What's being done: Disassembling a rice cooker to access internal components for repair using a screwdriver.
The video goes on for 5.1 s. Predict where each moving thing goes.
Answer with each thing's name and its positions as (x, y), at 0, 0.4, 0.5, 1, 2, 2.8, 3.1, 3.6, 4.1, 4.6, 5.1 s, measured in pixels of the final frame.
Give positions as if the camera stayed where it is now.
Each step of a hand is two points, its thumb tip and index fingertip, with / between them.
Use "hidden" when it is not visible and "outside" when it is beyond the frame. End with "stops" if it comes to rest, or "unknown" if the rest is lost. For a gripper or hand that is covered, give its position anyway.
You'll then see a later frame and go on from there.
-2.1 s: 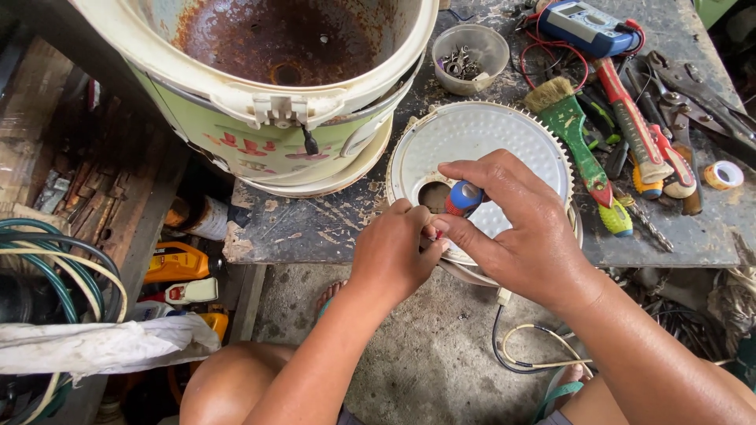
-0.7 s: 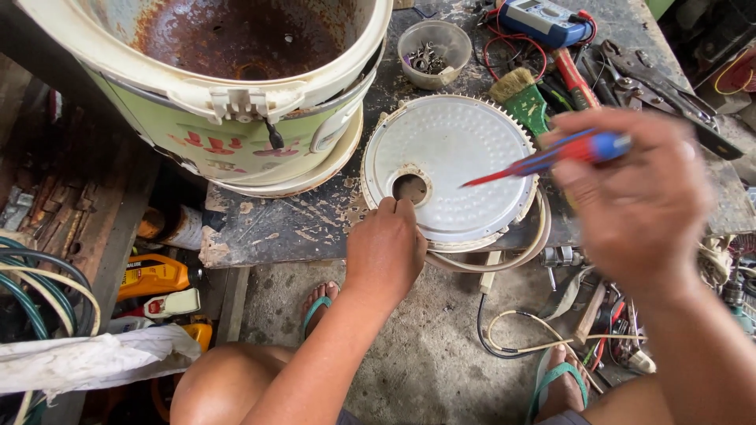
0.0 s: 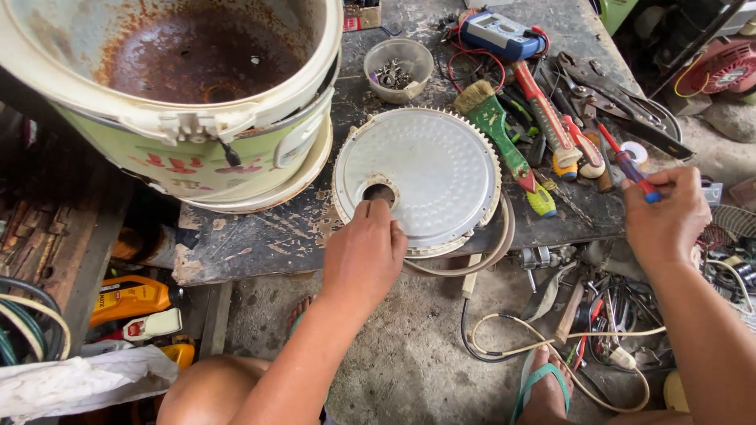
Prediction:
red and blue screwdriver: (630, 168) (628, 165) (627, 166) (628, 170) (626, 175) (682, 85) (541, 61) (404, 51) (478, 61) (466, 62) (385, 73)
left hand: (397, 225)/(387, 223) (433, 218)/(426, 220) (434, 213)/(427, 215) (510, 221)/(513, 219) (427, 91)/(439, 99) (429, 142)/(419, 117) (403, 148)/(382, 129) (392, 135)/(384, 119) (419, 144)/(416, 106) (424, 220)/(408, 171) (341, 223)/(354, 192)
right hand: (630, 180)/(655, 182) (628, 181)/(653, 169) (628, 182)/(653, 167) (630, 191)/(651, 165) (628, 203)/(643, 173) (694, 88)/(717, 53) (545, 68)/(571, 27) (412, 49)/(408, 11) (488, 58)/(480, 23) (480, 58)/(471, 27) (391, 77)/(378, 46)

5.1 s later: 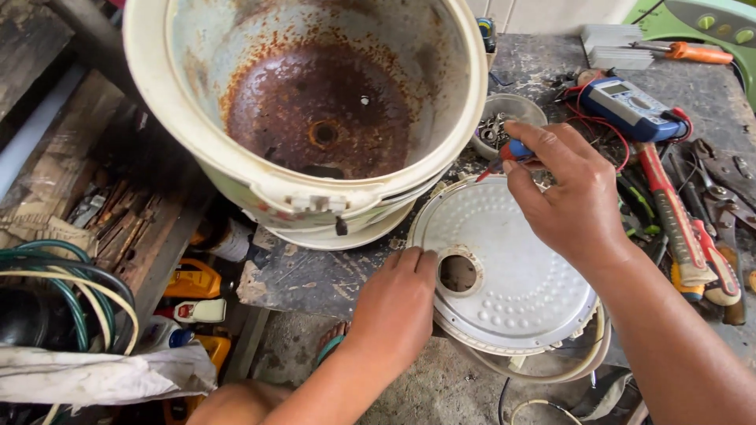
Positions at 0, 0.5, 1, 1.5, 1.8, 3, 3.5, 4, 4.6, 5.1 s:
red and blue screwdriver: (508, 155) (476, 155) (477, 153) (471, 162) (484, 146) (481, 135) stops
left hand: (413, 290)/(433, 258) (462, 263)/(437, 240) (465, 265)/(438, 245) (467, 267)/(440, 239) (467, 263)/(441, 241) (461, 208)/(447, 192) (479, 161)/(477, 152) (468, 182)/(467, 173) (456, 186)/(461, 180) (459, 180)/(462, 171)
right hand: (513, 160)/(508, 127) (483, 163)/(473, 128) (487, 160)/(469, 124) (481, 165)/(461, 136) (479, 155)/(467, 110) (476, 128)/(472, 109) (497, 125)/(485, 106) (498, 125)/(487, 106) (483, 137)/(482, 110) (470, 145)/(478, 112)

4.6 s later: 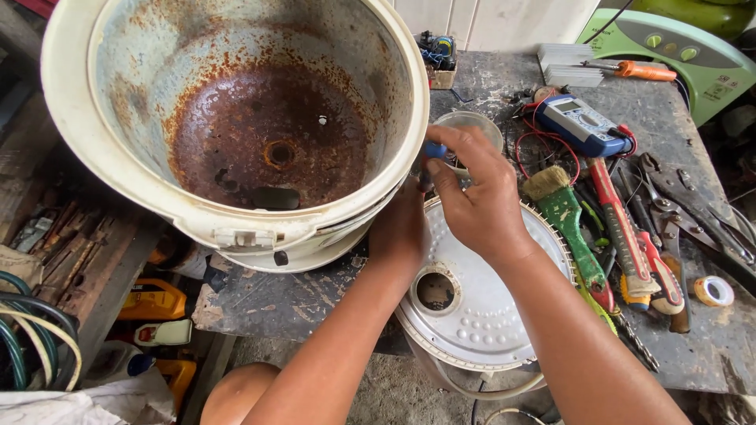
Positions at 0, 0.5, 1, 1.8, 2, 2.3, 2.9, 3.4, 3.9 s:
red and blue screwdriver: (429, 161) (431, 161) (432, 161) (434, 166) (437, 159) (443, 159) stops
right hand: (432, 157)/(428, 132) (420, 165)/(425, 134) (422, 172)/(427, 138) (428, 174)/(419, 134) (427, 166)/(425, 129) (431, 168)/(429, 129) (441, 173)/(438, 125) (430, 176)/(437, 131) (450, 171)/(447, 125)

